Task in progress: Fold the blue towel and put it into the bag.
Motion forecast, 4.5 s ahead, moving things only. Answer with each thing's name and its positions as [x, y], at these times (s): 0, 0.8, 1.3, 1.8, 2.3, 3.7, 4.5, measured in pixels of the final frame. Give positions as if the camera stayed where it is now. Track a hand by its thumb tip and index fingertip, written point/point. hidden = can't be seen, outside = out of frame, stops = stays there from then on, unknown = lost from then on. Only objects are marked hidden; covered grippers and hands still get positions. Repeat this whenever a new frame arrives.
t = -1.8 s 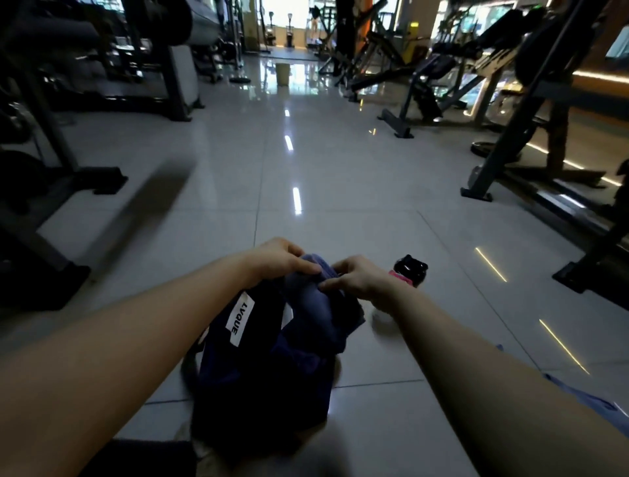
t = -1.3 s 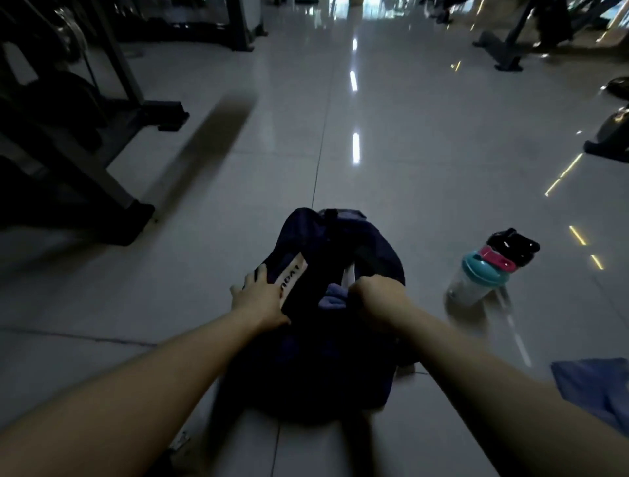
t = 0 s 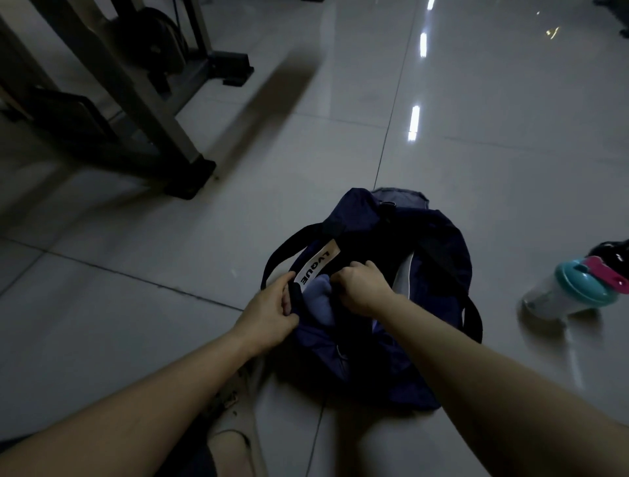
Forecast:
navy duffel bag: [371, 295] [378, 294] [374, 297] [375, 295] [374, 295] [359, 292] [360, 293]
blue towel: [320, 300] [321, 299] [312, 300] [329, 304] [334, 304] [358, 323] [358, 323]
left hand: [294, 315]/[293, 271] [297, 266]/[290, 280] [293, 269]/[285, 286] [292, 274]/[289, 288] [315, 283]/[292, 280] [324, 327]/[306, 290] [393, 303]/[390, 290]
right hand: [335, 284]/[334, 285] [341, 301]/[345, 302] [328, 294]/[326, 278] [304, 322]/[309, 297] [310, 315]/[308, 313] [362, 354]/[356, 329] [431, 345]/[439, 341]

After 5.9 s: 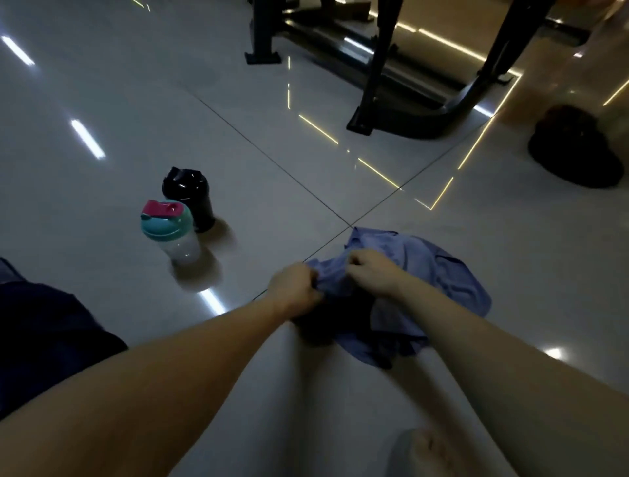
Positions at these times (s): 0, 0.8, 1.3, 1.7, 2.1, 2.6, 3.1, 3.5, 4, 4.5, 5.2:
blue towel: [339, 290] outside [148, 94] outside [51, 201] [92, 147] hidden hidden [177, 372] [229, 312] [212, 269]
left hand: [324, 294]/[314, 291] outside outside outside outside outside unknown
right hand: [353, 269]/[355, 275] outside outside unknown

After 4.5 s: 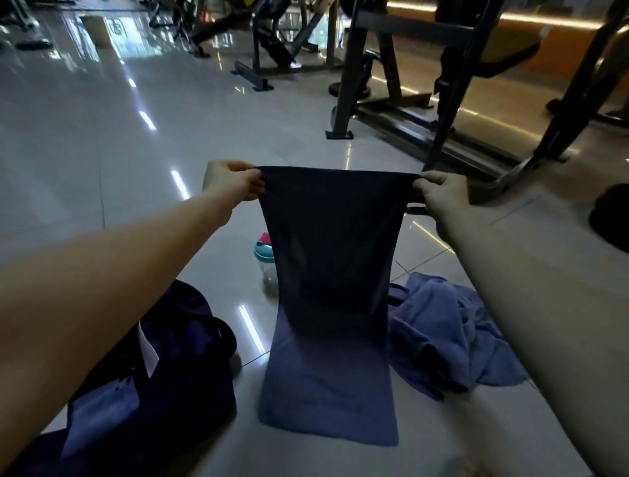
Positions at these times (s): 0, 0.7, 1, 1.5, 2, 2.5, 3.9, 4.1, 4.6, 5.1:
blue towel: [332, 305] [336, 270] [350, 194] [355, 146] [337, 336] [330, 390] [333, 381] stops
left hand: [258, 175]/[259, 179] [256, 114]/[255, 117] outside outside [209, 221]/[210, 221] [247, 326]/[247, 324] [282, 314]/[283, 308] [282, 313]/[284, 313] [278, 319]/[280, 315] [270, 317]/[272, 314]
right hand: [416, 188]/[407, 185] [435, 131]/[428, 129] [496, 5]/outside outside [533, 262]/[527, 243] [411, 341]/[434, 338] [388, 305]/[386, 310] [386, 301]/[385, 308] [374, 303]/[371, 300] [363, 310]/[365, 305]

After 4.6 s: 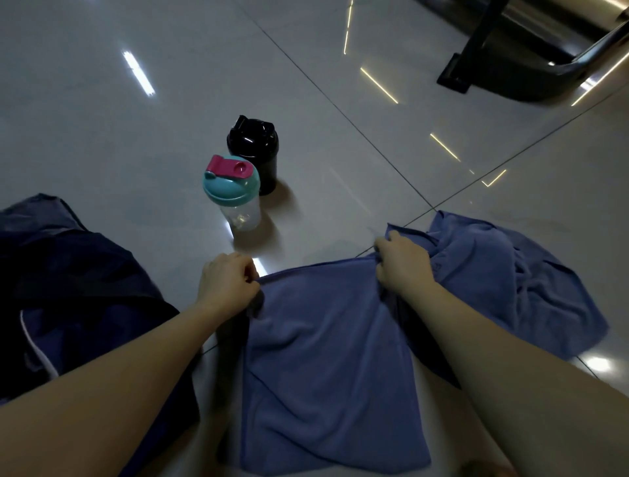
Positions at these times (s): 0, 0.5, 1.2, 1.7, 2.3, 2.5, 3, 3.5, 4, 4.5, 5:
blue towel: [329, 366] [327, 368] [329, 208] [314, 239] [327, 223] [306, 220] [302, 290] [308, 315] [298, 420] [302, 430] [307, 408]
left hand: [251, 284]/[254, 280] [239, 283]/[241, 282] [177, 149]/[180, 144] outside [65, 120]/[63, 117] [58, 122]/[57, 122] [75, 141]/[75, 133] [141, 378]/[146, 373] outside outside/[200, 467] [229, 303]/[224, 297]
right hand: [386, 259]/[382, 253] [372, 270]/[375, 265] [457, 181]/[458, 178] outside [612, 106]/[595, 129] [586, 198]/[553, 196] [553, 176]/[534, 171] [456, 336]/[454, 337] outside [407, 465]/outside [379, 304]/[384, 313]

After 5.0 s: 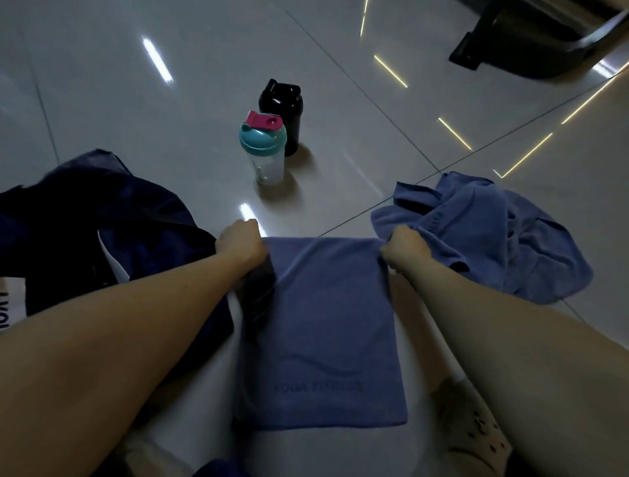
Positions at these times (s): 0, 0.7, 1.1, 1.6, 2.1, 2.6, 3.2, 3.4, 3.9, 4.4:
blue towel: [322, 329] [323, 321] [323, 273] [315, 155] [317, 318] [323, 330] [314, 332] [314, 332] [321, 299] [323, 285]
left hand: [258, 241]/[253, 237] [256, 240]/[256, 236] [250, 192]/[254, 190] [199, 132]/[202, 124] [220, 349]/[224, 345] [227, 378]/[236, 370] [229, 368]/[239, 362] [225, 361]/[236, 354] [249, 258]/[256, 257] [260, 236]/[257, 240]
right hand: [387, 247]/[391, 253] [391, 235]/[396, 240] [408, 189]/[421, 199] [443, 166]/[451, 169] [407, 343]/[414, 344] [419, 385]/[416, 388] [375, 413]/[390, 396] [377, 395]/[387, 391] [392, 285]/[412, 276] [392, 259]/[400, 271]

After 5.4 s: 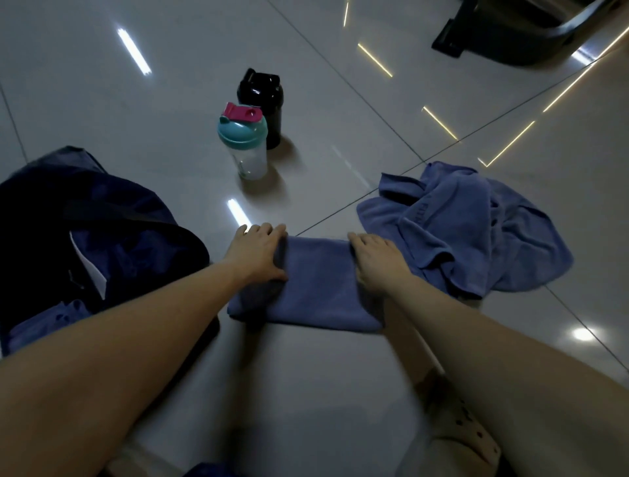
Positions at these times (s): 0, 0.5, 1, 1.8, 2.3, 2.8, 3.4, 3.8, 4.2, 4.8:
left hand: [290, 275]/[282, 228] [278, 265]/[268, 254] [250, 283]/[256, 269] [261, 278]/[262, 277] [263, 276]/[266, 274] [264, 273]/[265, 257] [291, 290]/[278, 251] [274, 307]/[249, 266] [277, 323]/[252, 280] [262, 309]/[255, 309]
right hand: [359, 260]/[352, 235] [362, 261]/[369, 262] [384, 255]/[397, 264] [377, 274]/[386, 268] [390, 258]/[395, 263] [372, 272]/[374, 274] [342, 297]/[348, 262] [349, 335]/[371, 286] [338, 350]/[351, 314] [311, 285]/[318, 286]

